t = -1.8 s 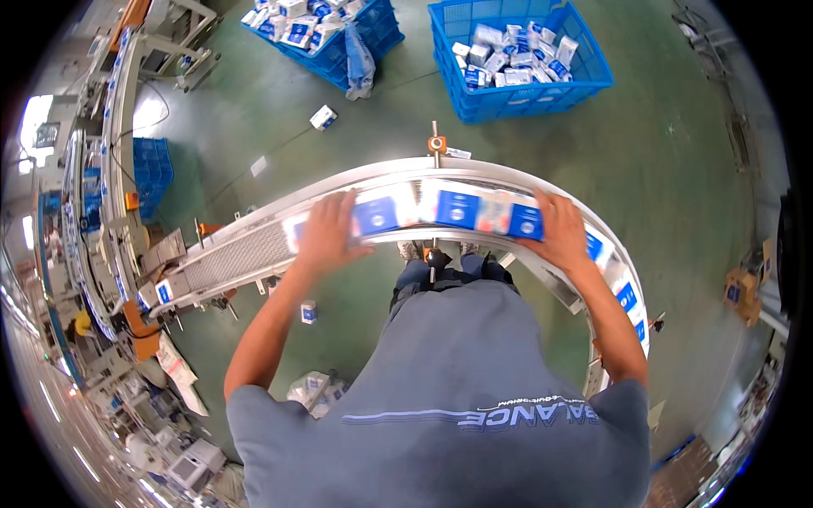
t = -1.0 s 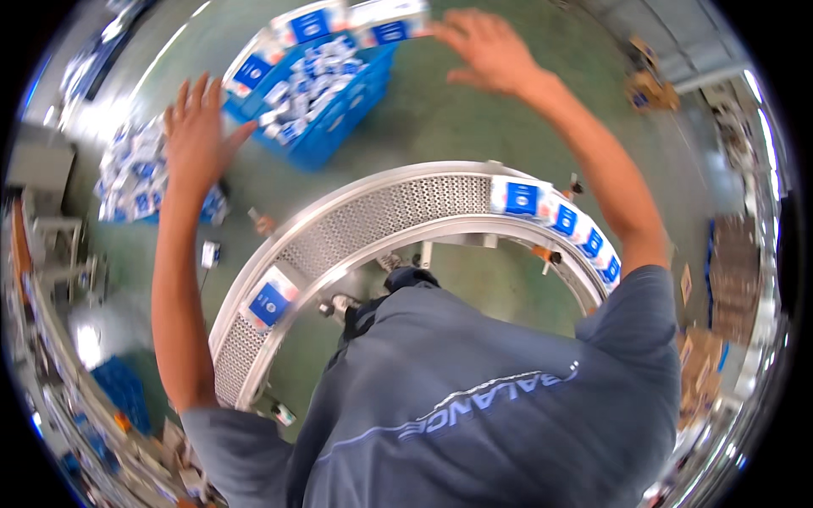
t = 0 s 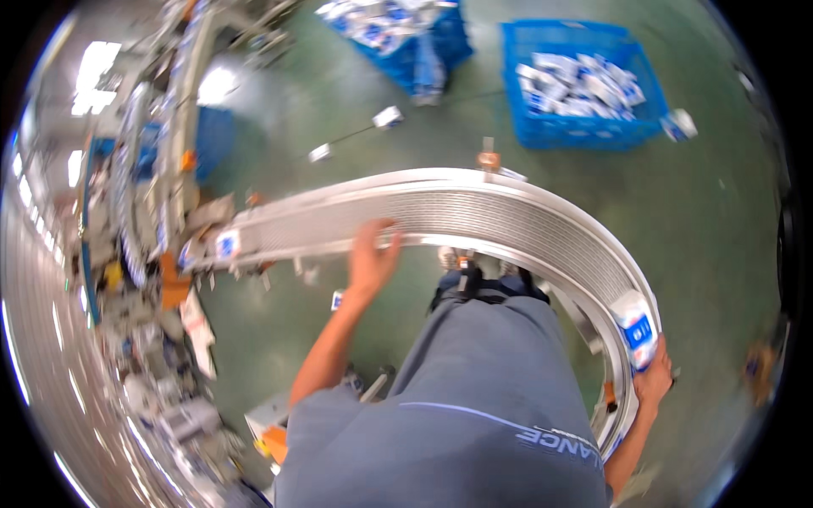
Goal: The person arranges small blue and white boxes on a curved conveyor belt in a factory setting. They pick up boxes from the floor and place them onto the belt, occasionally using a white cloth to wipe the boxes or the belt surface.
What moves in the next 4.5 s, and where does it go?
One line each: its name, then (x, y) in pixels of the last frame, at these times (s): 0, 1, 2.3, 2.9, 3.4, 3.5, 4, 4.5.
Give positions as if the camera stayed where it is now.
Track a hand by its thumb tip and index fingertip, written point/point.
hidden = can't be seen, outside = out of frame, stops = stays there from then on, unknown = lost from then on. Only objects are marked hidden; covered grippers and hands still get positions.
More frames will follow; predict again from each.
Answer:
row of blue and white tissue packs: (636, 330) (534, 257) hidden hidden hidden hidden hidden hidden
row of blue and white tissue packs: hidden hidden (511, 240) (564, 276) (653, 112) hidden hidden hidden
blue and white tissue pack: hidden hidden hidden hidden (589, 311) (616, 336) (571, 283) (693, 403)
left hand: (399, 234)/(391, 223) (440, 252)/(437, 208) (445, 270)/(433, 215) (512, 257)/(517, 235) (596, 178)/(597, 125) (502, 222)/(495, 180) (425, 345)/(417, 335) (401, 387)/(403, 380)
right hand: (646, 373)/(661, 338) (606, 298)/(603, 255) (578, 276)/(579, 225) (603, 304)/(612, 269) (650, 266)/(649, 215) (621, 341)/(627, 280) (588, 306)/(605, 254) (702, 340)/(734, 305)

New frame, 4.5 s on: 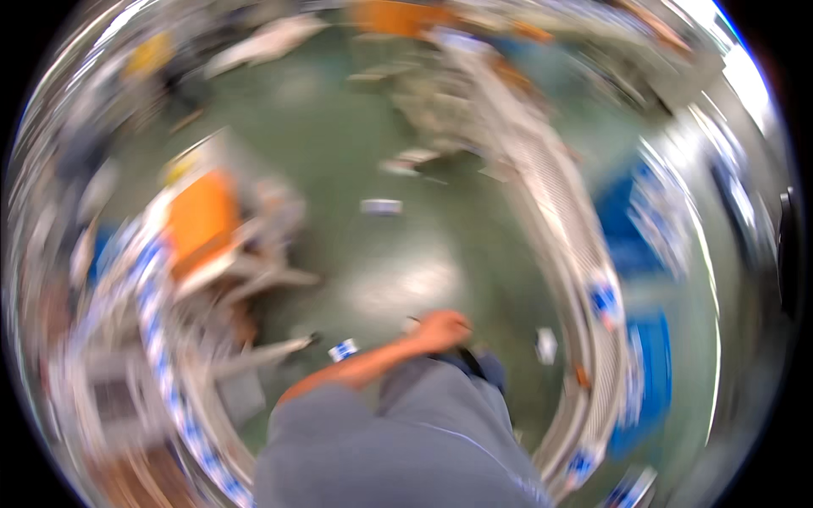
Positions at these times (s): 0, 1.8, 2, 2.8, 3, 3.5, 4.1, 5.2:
blue and white tissue pack: (381, 206) (381, 206) (381, 206) (327, 240) (315, 245) (521, 289) hidden hidden
blue and white tissue pack: (343, 351) (343, 351) (343, 351) (350, 342) (337, 313) (401, 231) hidden hidden
left hand: (466, 333)/(462, 329) (322, 394)/(327, 394) (327, 389)/(334, 393) (347, 339)/(341, 343) (325, 314)/(331, 311) (415, 293)/(410, 272) (529, 334)/(527, 323) (295, 236)/(302, 239)
right hand: (632, 473)/(649, 472) (365, 253)/(362, 246) (375, 242)/(372, 236) (348, 245)/(350, 232) (354, 273)/(347, 276) (463, 322)/(454, 273) (623, 328)/(633, 319) (367, 202)/(367, 198)

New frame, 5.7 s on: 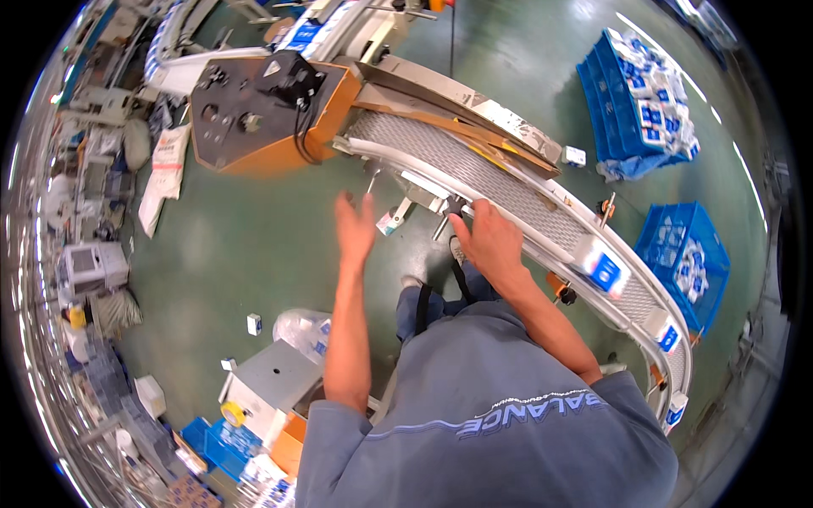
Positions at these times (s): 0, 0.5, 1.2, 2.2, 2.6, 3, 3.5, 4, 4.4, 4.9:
pink and white tissue pack: (389, 224) (389, 224) (389, 224) (389, 224) (389, 224) (389, 224) (389, 224) (400, 223) (408, 211) (403, 209)
cream conveyor support leg with round foot: (404, 207) (404, 207) (404, 207) (404, 207) (404, 207) (404, 207) (404, 207) (418, 193) stops
left hand: (369, 199)/(358, 197) (395, 177)/(395, 184) (388, 170)/(391, 196) (393, 158)/(398, 182) (398, 154)/(397, 176) (370, 202)/(380, 212) (379, 245)/(377, 249) (401, 229)/(391, 227) (406, 222)/(402, 218) (400, 217)/(399, 217)
right hand: (455, 222)/(476, 220) (456, 201)/(476, 225) (455, 207)/(471, 230) (459, 203)/(476, 226) (463, 198)/(480, 218) (420, 236)/(433, 220) (405, 233)/(406, 221) (414, 222)/(417, 215) stops

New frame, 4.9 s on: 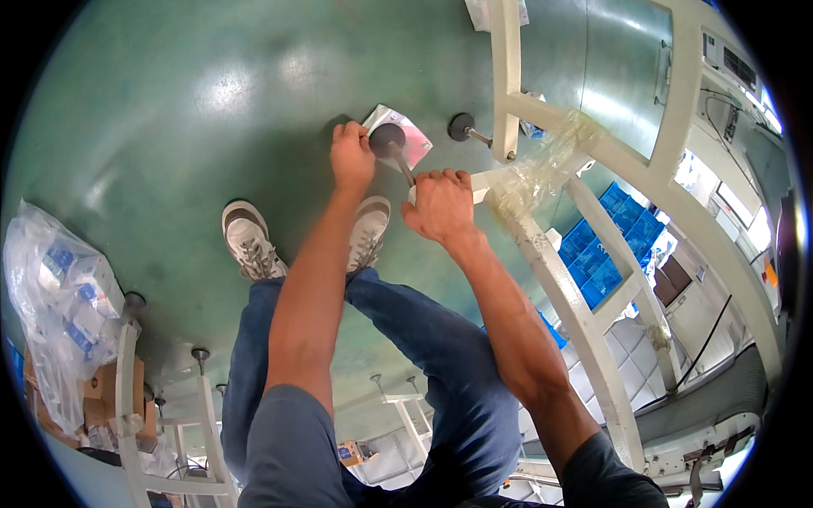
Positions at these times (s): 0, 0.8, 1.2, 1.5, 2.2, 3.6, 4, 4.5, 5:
blue and white tissue pack: hidden hidden hidden hidden hidden hidden (684, 500) outside outside
left hand: (365, 137)/(363, 133) (360, 136)/(349, 121) (356, 185)/(342, 168) (282, 331)/(267, 316) outside outside outside unknown
right hand: (412, 205)/(425, 192) (413, 203)/(427, 190) (386, 224)/(398, 193) (356, 464)/(350, 440) outside unknown

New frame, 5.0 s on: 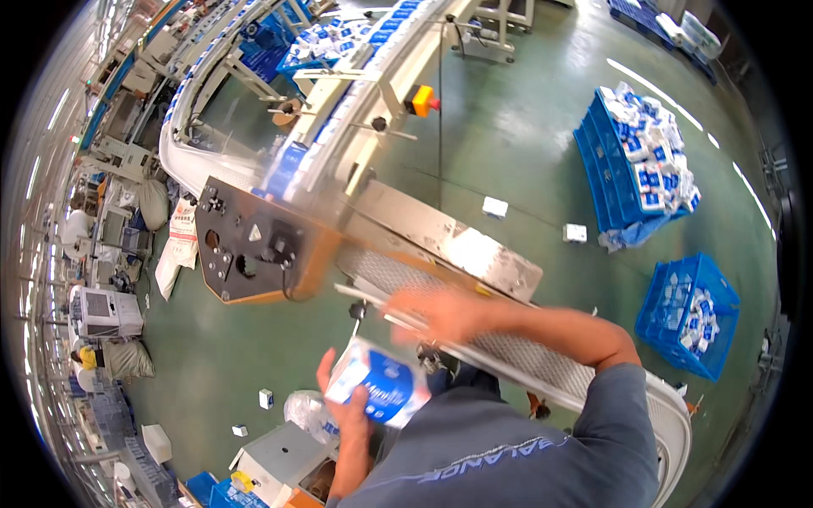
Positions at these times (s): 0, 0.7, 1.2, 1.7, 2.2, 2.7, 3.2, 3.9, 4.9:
blue and white tissue pack: (379, 385) (327, 432) (334, 424) (352, 430) (348, 419) (343, 401) (344, 403) (439, 399) outside
blue and white tissue pack: hidden hidden hidden (299, 200) (359, 246) (393, 280) (584, 374) (467, 409) (263, 394)
left hand: (362, 390)/(332, 356) (306, 409)/(305, 409) (311, 397)/(305, 400) (323, 409)/(321, 408) (321, 401)/(321, 398) (319, 390)/(321, 386) (325, 395)/(329, 387) (456, 428)/(407, 384) (324, 457)/(328, 450)
right hand: (408, 321)/(395, 289) (433, 95)/(435, 102) (441, 96)/(440, 107) (340, 112)/(331, 105) (384, 231)/(375, 215) (409, 296)/(409, 261) (599, 369)/(612, 349) (458, 438)/(455, 383) (287, 367)/(278, 318)

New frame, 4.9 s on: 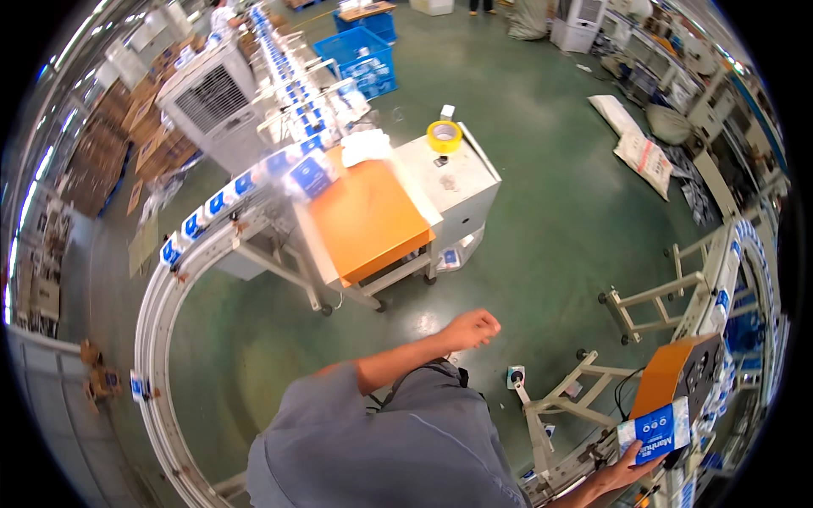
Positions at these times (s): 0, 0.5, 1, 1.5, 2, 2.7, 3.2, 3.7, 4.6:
white conveyor guide rail: (582, 487) (582, 487) (582, 487) (582, 487) (582, 487) (582, 487) (582, 487) (582, 487) (555, 497)
blue and white tissue pack: (654, 432) (587, 348) hidden hidden hidden hidden hidden hidden hidden
left hand: (495, 328)/(493, 328) (412, 332)/(411, 333) (392, 304)/(391, 307) (516, 331)/(512, 333) (527, 343)/(522, 345) (531, 415)/(526, 412) (490, 488)/(489, 482) (562, 454)/(558, 445) (585, 440)/(581, 433)
right hand: (643, 442)/(664, 447) (585, 362)/(608, 354) unknown

